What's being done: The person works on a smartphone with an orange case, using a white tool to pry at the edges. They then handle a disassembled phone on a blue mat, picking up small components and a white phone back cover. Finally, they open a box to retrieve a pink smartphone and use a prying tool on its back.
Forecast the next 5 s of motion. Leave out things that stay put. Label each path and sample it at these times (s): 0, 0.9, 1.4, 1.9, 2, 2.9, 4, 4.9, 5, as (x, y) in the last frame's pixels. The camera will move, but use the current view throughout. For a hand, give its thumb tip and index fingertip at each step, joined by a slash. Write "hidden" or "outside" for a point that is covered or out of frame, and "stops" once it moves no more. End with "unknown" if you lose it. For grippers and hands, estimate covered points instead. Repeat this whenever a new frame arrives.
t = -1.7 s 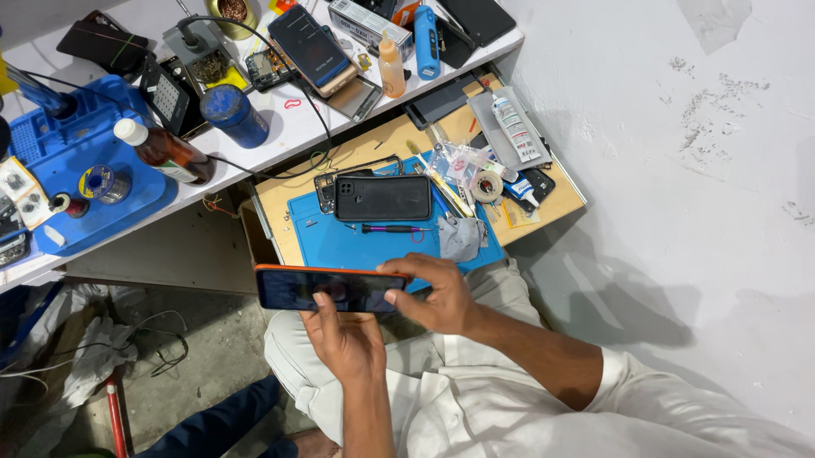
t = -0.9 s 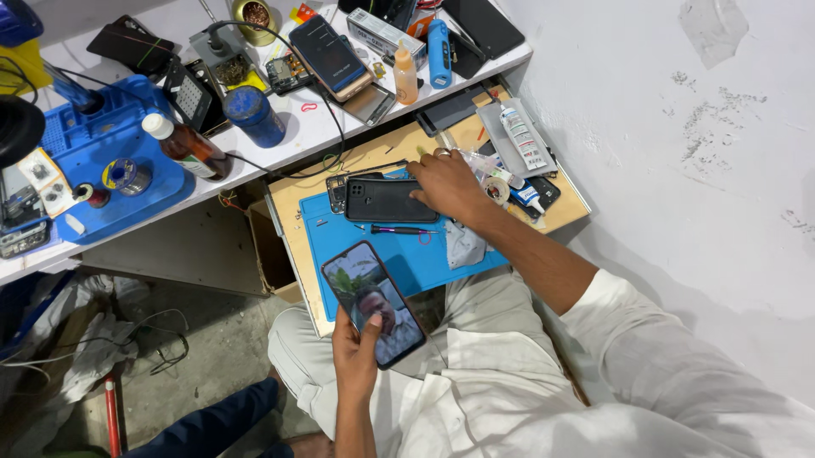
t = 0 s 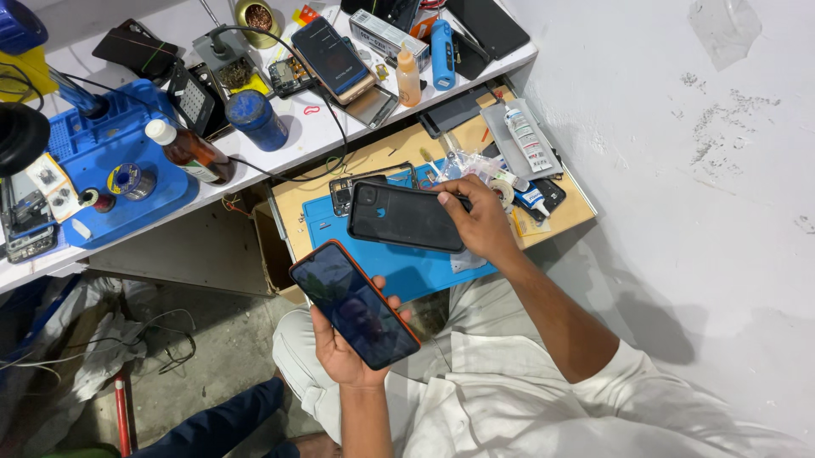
orange smartphone: (355, 305) (345, 315) (343, 315) (346, 311) (348, 312) (348, 293) (370, 278) stops
black phone case: (407, 216) (419, 233) (419, 236) (424, 238) (424, 239) (416, 239) (398, 244) (367, 280) (366, 277)
left hand: (311, 311)/(356, 275) (303, 323)/(333, 270) (303, 329)/(325, 268) (302, 321)/(331, 265) (303, 318)/(333, 268) (291, 308)/(342, 252) (324, 283)/(344, 259) (293, 295)/(314, 266) (292, 297)/(309, 268)
right hand: (440, 197)/(433, 191) (450, 211)/(444, 205) (449, 216)/(443, 210) (454, 217)/(448, 212) (455, 219)/(449, 211) (454, 223)/(449, 218) (435, 256)/(423, 250) (400, 326)/(417, 244) (402, 322)/(411, 241)

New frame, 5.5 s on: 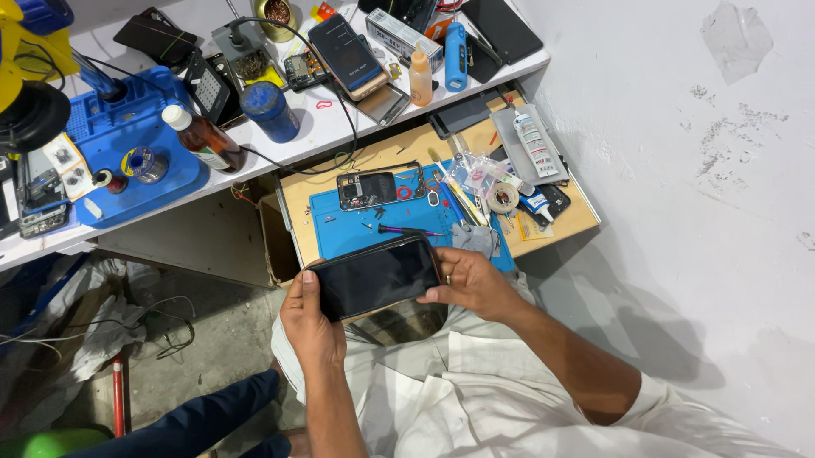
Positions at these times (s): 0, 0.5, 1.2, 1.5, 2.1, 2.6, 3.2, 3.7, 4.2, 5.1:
orange smartphone: (374, 277) (373, 296) (318, 302) (323, 301) (364, 320) (354, 307) (302, 334) (323, 363) (302, 346) (201, 430)
black phone case: (374, 272) (372, 284) (318, 302) (323, 301) (364, 320) (354, 307) (302, 334) (323, 363) (302, 346) (201, 430)
left hand: (308, 274)/(322, 261) (324, 307)/(320, 276) (237, 328)/(260, 264) (246, 322)/(272, 265) (318, 279)/(319, 275) (233, 371)/(257, 351) (267, 388)/(289, 365) (207, 376)/(266, 299) (202, 388)/(241, 328) (365, 354)/(382, 344)
right hand: (426, 296)/(411, 262) (423, 293)/(408, 276) (340, 369)/(348, 262) (341, 366)/(353, 262) (385, 290)/(334, 325) (374, 266)/(318, 310) (316, 282)/(260, 358) (318, 312)/(286, 385) (314, 298)/(264, 358) (207, 368)/outside

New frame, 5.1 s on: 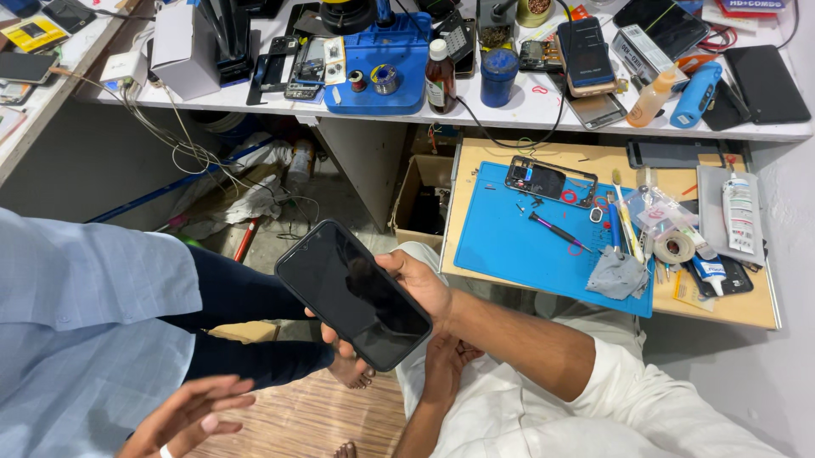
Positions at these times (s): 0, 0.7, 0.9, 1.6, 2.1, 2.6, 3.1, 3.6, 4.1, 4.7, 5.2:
orange smartphone: (353, 295) (339, 305) (335, 308) (271, 361) hidden hidden hidden hidden hidden hidden hidden
black phone case: (353, 295) (339, 305) (335, 308) (271, 361) hidden hidden hidden hidden hidden hidden hidden
purple and black screwdriver: (558, 232) (558, 232) (558, 232) (558, 232) (580, 236) (637, 213) (674, 209) (653, 200) stops
grey cleaning cloth: (618, 274) (618, 274) (618, 274) (618, 274) (618, 274) (618, 274) (618, 274) (630, 268) (614, 294) stops
left hand: (453, 329)/(471, 332) (457, 331)/(462, 318) (456, 335)/(459, 322) (448, 339)/(454, 330) (455, 290)/(457, 282) (539, 227)/(527, 213) (536, 220)/(532, 215) (468, 223)/(461, 213) (464, 251)/(463, 244) (497, 181)/(495, 168) (512, 203)/(508, 193)
right hand: (377, 254)/(317, 313) (363, 262)/(301, 326) (354, 266)/(303, 325) (324, 330)/(295, 384) (577, 261)/(587, 242) (647, 228)/(653, 226) (687, 227)/(698, 231) (617, 245)/(624, 245) (622, 283)/(610, 268) (623, 267)/(633, 256) (562, 210)/(571, 164)

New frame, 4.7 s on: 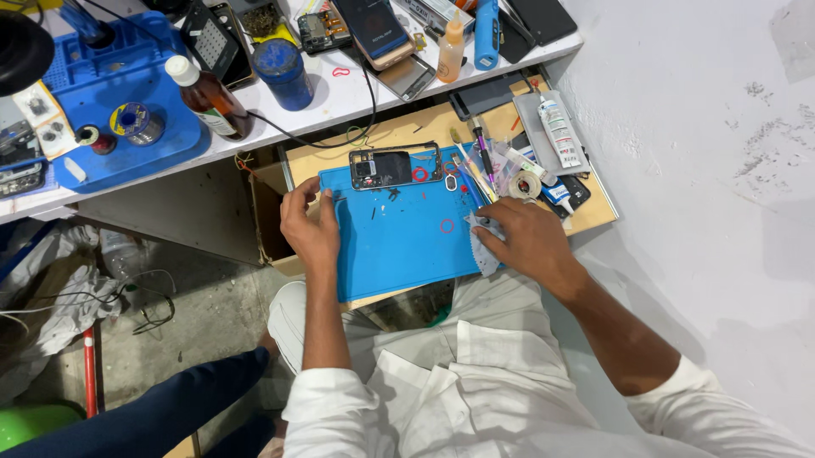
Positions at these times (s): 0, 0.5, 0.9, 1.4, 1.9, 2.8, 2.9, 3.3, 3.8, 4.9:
disassembled black phone chassis: (396, 167) (386, 162) (385, 167) (396, 176) (399, 178) (414, 165) stops
large white glue tube: (559, 132) (559, 132) (559, 132) (559, 132) (559, 132) (559, 132) (559, 132) (555, 120) (554, 111) (552, 149)
translucent white sleeve: (545, 136) (545, 136) (545, 136) (545, 136) (545, 136) (545, 136) (545, 136) (542, 122) (538, 114) (435, 211)
left hand: (326, 192)/(317, 179) (352, 209)/(344, 199) (347, 211)/(343, 204) (339, 215)/(331, 207) (331, 217)/(326, 206) (346, 224)/(338, 215) (345, 225)/(338, 216) (347, 225)/(341, 216) (351, 218)/(344, 208) (413, 208)/(413, 198)
right hand: (477, 232)/(482, 217) (406, 189)/(394, 138) (413, 190)/(395, 137) (433, 193)/(421, 131) (429, 201)/(405, 141) (457, 177)/(456, 136) (508, 157)/(516, 133) (537, 142)/(579, 117) (534, 142)/(570, 102) (537, 167)/(543, 138)

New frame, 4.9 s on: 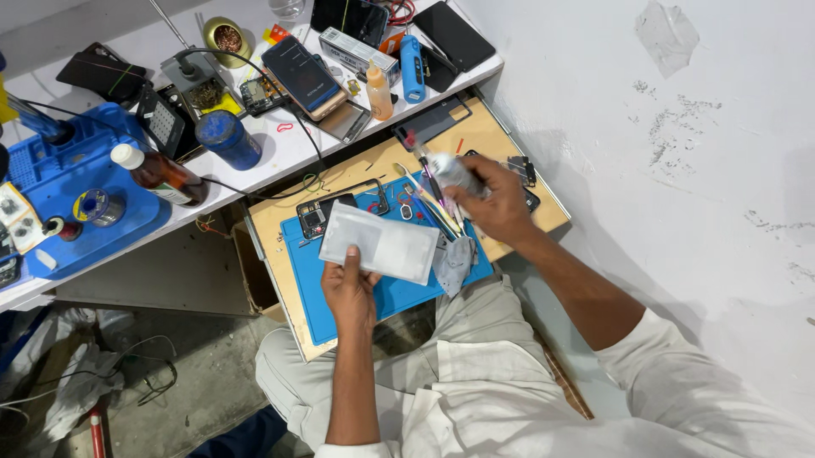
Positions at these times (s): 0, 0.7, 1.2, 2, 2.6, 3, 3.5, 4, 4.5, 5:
grey cleaning cloth: (455, 263) (455, 263) (455, 263) (455, 263) (455, 263) (455, 263) (455, 263) (440, 261) (459, 200) (481, 176)
large white glue tube: (453, 174) (458, 133) stops
translucent white sleeve: (379, 244) (372, 276) (366, 271) (403, 330) (332, 299) (356, 223) (385, 193) (411, 193) (411, 193) (422, 264)
white phone frame panel: hidden hidden hidden (398, 265) (464, 172) (468, 164) (445, 182) (362, 261) (315, 287) (309, 319)
left hand: (353, 248)/(354, 237) (347, 277)/(329, 267) (338, 275)/(333, 264) (392, 307)/(396, 296) (310, 303)/(307, 291) (344, 239)/(328, 229) (358, 233)/(328, 220) (332, 268)/(332, 258) (286, 297)/(287, 290) (280, 335)/(281, 327)
right hand: (448, 191)/(450, 163) (462, 146)/(458, 120) (430, 229)/(425, 184) (403, 270)/(394, 235) (508, 168)/(510, 149) (514, 167)/(515, 153) (491, 187)/(493, 173) (433, 276)/(442, 240) (479, 205)/(479, 197) (457, 228)/(442, 192)

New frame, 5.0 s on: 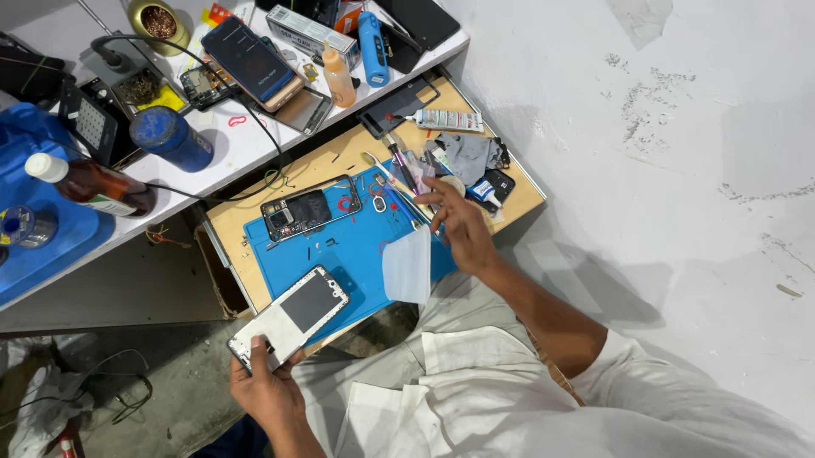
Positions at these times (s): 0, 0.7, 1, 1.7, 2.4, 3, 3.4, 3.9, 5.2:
translucent white sleeve: (407, 265) (439, 124) (434, 143) stops
white phone frame panel: (289, 321) (281, 320) (269, 335) (272, 343) (271, 346) (273, 338) (312, 287) (322, 286) (339, 280)
left hand: (257, 340)/(259, 330) (251, 347)/(252, 337) (239, 361)/(242, 350) (240, 374)/(242, 361) (240, 375)/(240, 360) (246, 364)/(245, 353) (301, 338)/(310, 315) (293, 304)/(284, 291) (274, 373)/(271, 363)
right hand: (443, 219)/(425, 181) (457, 152)/(460, 132) (430, 207)/(437, 186) (370, 208)/(377, 207) (325, 246)/(328, 239) (302, 251)/(306, 243) (376, 184)/(381, 174) (368, 274)/(339, 240) (388, 297)/(371, 293)

